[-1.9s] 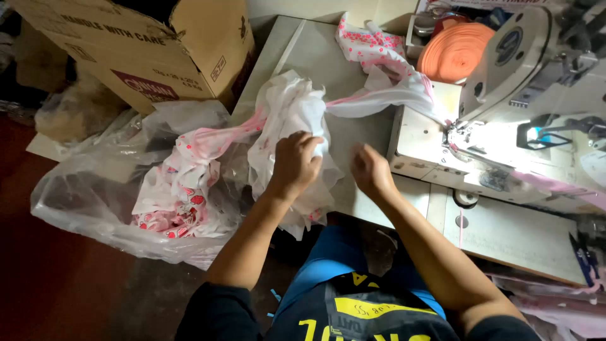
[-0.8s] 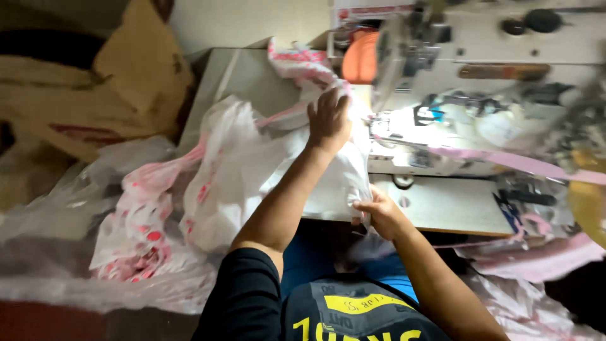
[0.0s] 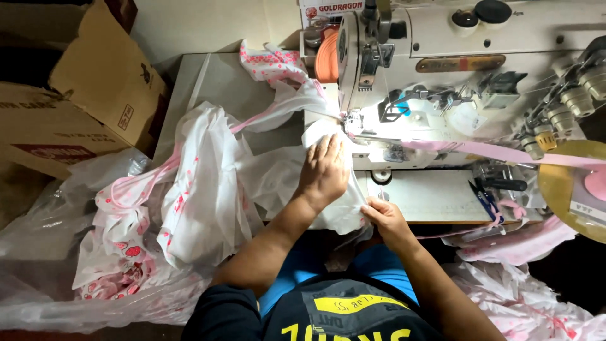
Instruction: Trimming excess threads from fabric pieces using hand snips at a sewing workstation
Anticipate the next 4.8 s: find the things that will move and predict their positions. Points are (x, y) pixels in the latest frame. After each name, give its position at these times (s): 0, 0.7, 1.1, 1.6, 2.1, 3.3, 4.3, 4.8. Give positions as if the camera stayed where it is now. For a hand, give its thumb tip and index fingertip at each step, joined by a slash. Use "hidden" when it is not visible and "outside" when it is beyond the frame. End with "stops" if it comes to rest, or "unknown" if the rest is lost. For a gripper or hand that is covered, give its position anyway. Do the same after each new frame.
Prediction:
white fabric piece with pink trim: (317, 180) (320, 139) (319, 133) (323, 137) (321, 135) (312, 145) (330, 157) (325, 160)
fabric piece with dense pink dots: (275, 68) (275, 68) (275, 68) (275, 68) (275, 68) (275, 68) (278, 101) (273, 102)
left hand: (347, 159)/(345, 141) (295, 157)/(291, 149) (323, 177)/(327, 183) (346, 109)/(347, 87) (328, 99)/(337, 79) (285, 113)/(292, 115) (320, 200)/(326, 191) (340, 199)/(341, 196)
right hand: (363, 206)/(360, 213) (351, 183)/(350, 188) (359, 189)/(359, 187) (363, 198)/(360, 190) (363, 202)/(354, 196) (357, 205)/(355, 199) (359, 197)/(357, 202) (355, 202)/(351, 201)

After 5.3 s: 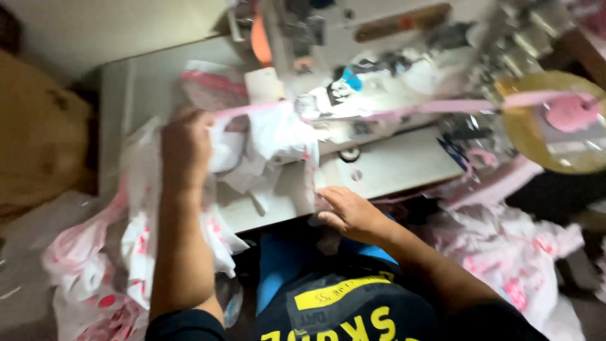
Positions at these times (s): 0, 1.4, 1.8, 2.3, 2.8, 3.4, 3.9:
white fabric piece with pink trim: (270, 147) (254, 145) (252, 145) (238, 161) (241, 169) (268, 203) (267, 213)
dark thread snips: (454, 153) (396, 175) (371, 167) (338, 156) hidden hidden hidden
left hand: (204, 128)/(212, 125) (296, 122)/(287, 103) (290, 112)/(290, 104) (273, 141)/(273, 140) (289, 162)/(289, 147) (307, 244)/(310, 241) (319, 251)/(322, 246)
right hand: (321, 215)/(316, 192) (398, 164)/(390, 162) (301, 190)/(294, 180) (334, 162)/(335, 146) (312, 134)/(306, 115) (322, 191)/(315, 178) (307, 191)/(311, 192)

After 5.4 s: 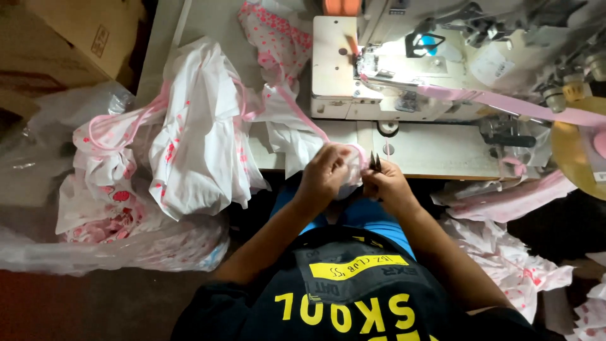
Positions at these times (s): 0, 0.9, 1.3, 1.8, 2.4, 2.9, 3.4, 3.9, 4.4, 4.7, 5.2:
white fabric piece with pink trim: (312, 156) (327, 164) stops
dark thread snips: (375, 165) (390, 172) (385, 169) (385, 170) (384, 165) (384, 171) (385, 172) (385, 173) (386, 173) (389, 171) (398, 177)
left hand: (342, 167)/(351, 154) (370, 163)/(371, 165) (373, 167)/(371, 166) (373, 167)/(371, 168) (371, 166)/(369, 168) (372, 165)/(371, 166) (374, 167)/(373, 168) (374, 170)/(374, 170) (372, 170)/(371, 170) (374, 176)/(370, 176) (380, 176)/(384, 175)
right hand: (362, 172)/(366, 175) (383, 176)/(383, 160) (380, 173)/(378, 164) (380, 175)/(378, 166) (380, 168)/(378, 159) (377, 172)/(376, 165) (379, 173)/(377, 165) (379, 176)/(378, 166) (379, 175)/(378, 165) (381, 170)/(380, 162) (385, 179)/(386, 163)

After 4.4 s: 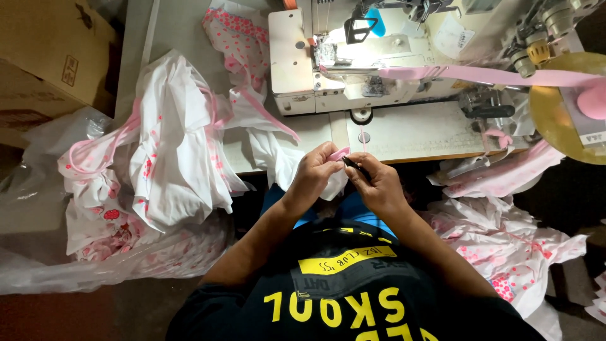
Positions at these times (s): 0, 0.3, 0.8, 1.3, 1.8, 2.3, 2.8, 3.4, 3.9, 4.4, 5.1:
white fabric piece with pink trim: (295, 166) (294, 165) (291, 165) (290, 167) (293, 169) (304, 173) (297, 178) (336, 166) (358, 167) (374, 179) (358, 186)
dark thread snips: (353, 165) (356, 162) (367, 168) (372, 185) (378, 181) (386, 177) (344, 166) (394, 141) (402, 144) (432, 150) outside
left hand: (339, 163)/(339, 164) (343, 169)/(340, 169) (346, 168)/(349, 167) (355, 174)/(351, 175) (343, 159)/(345, 164) (338, 165)/(340, 164) (328, 148)/(330, 149) (342, 163)/(344, 143) (365, 156)/(367, 146) (378, 169)/(369, 174) (351, 155)/(360, 153)
right hand: (347, 167)/(345, 157) (348, 162)/(347, 154) (354, 171)/(353, 154) (363, 177)/(356, 170) (360, 172)/(363, 173) (370, 167)/(372, 168) (325, 167)/(325, 166) (371, 142)/(371, 144) (389, 145)/(386, 143) (417, 141)/(417, 152) (572, 168)/(586, 146)

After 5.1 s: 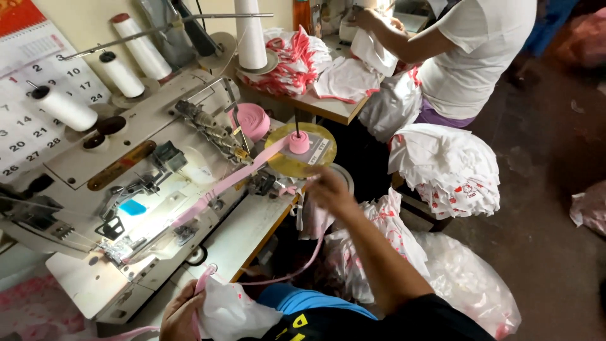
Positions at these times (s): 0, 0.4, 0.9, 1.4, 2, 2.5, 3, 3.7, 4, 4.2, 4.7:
white fabric piece with pink trim: (232, 308) (229, 310) (225, 299) (223, 303) (229, 310) (227, 312) (227, 313) (265, 299) (274, 309) (274, 309) (272, 304)
dark thread snips: (365, 146) (453, 78) outside outside outside outside (412, 75) (307, 214) (269, 265) (274, 264) (277, 265)
long pink binding strip: (294, 272) (349, 226) (343, 181) (345, 185) (348, 183) (348, 180) (351, 171) (307, 266) hidden hidden hidden
left hand: (205, 294)/(211, 285) (205, 300)/(212, 283) (207, 287)/(213, 271) (207, 292)/(211, 279) (212, 297)/(221, 284) (210, 300)/(222, 285) (209, 302)/(222, 289) (236, 285)/(241, 257) (247, 297)/(257, 280) (250, 299)/(261, 288) (244, 296)/(244, 296)
right hand: (309, 186)/(303, 173) (433, 85)/(459, 47) (461, 10)/outside (462, 3)/outside outside outside outside (282, 227)/(264, 206) (261, 280)/(254, 279) (264, 280)/(273, 280) (265, 277)/(276, 276)

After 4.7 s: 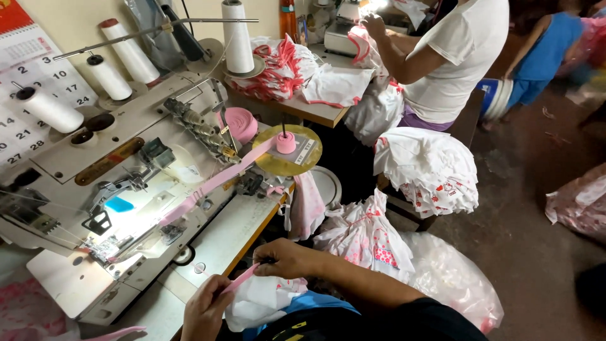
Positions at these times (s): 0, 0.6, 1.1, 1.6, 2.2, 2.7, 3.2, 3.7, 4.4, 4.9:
white fabric piece with pink trim: (260, 298) (260, 295) (266, 291) (267, 289) (260, 300) (258, 304) (256, 297) (243, 302) (248, 305) (251, 306)
dark thread snips: (265, 260) (358, 112) outside outside (341, 144) (265, 268) (268, 255) (258, 276) (252, 277) (253, 278)
long pink binding strip: hidden hidden (331, 167) (335, 159) (298, 250) hidden hidden hidden hidden hidden
left hand: (233, 292)/(233, 293) (233, 302)/(223, 298) (231, 301)/(221, 299) (236, 293)/(229, 291) (232, 307)/(236, 307) (243, 293)/(250, 283) (249, 283)/(248, 279) (237, 283)/(240, 278) (244, 285)/(241, 281) (251, 286)/(244, 285)
right hand: (254, 271)/(264, 270) (263, 252)/(260, 253) (420, 6)/outside outside (293, 201)/(277, 189) (257, 278)/(258, 278) (258, 266)/(258, 264) (256, 282)/(252, 273) (247, 279)/(245, 275) (247, 279)/(243, 275)

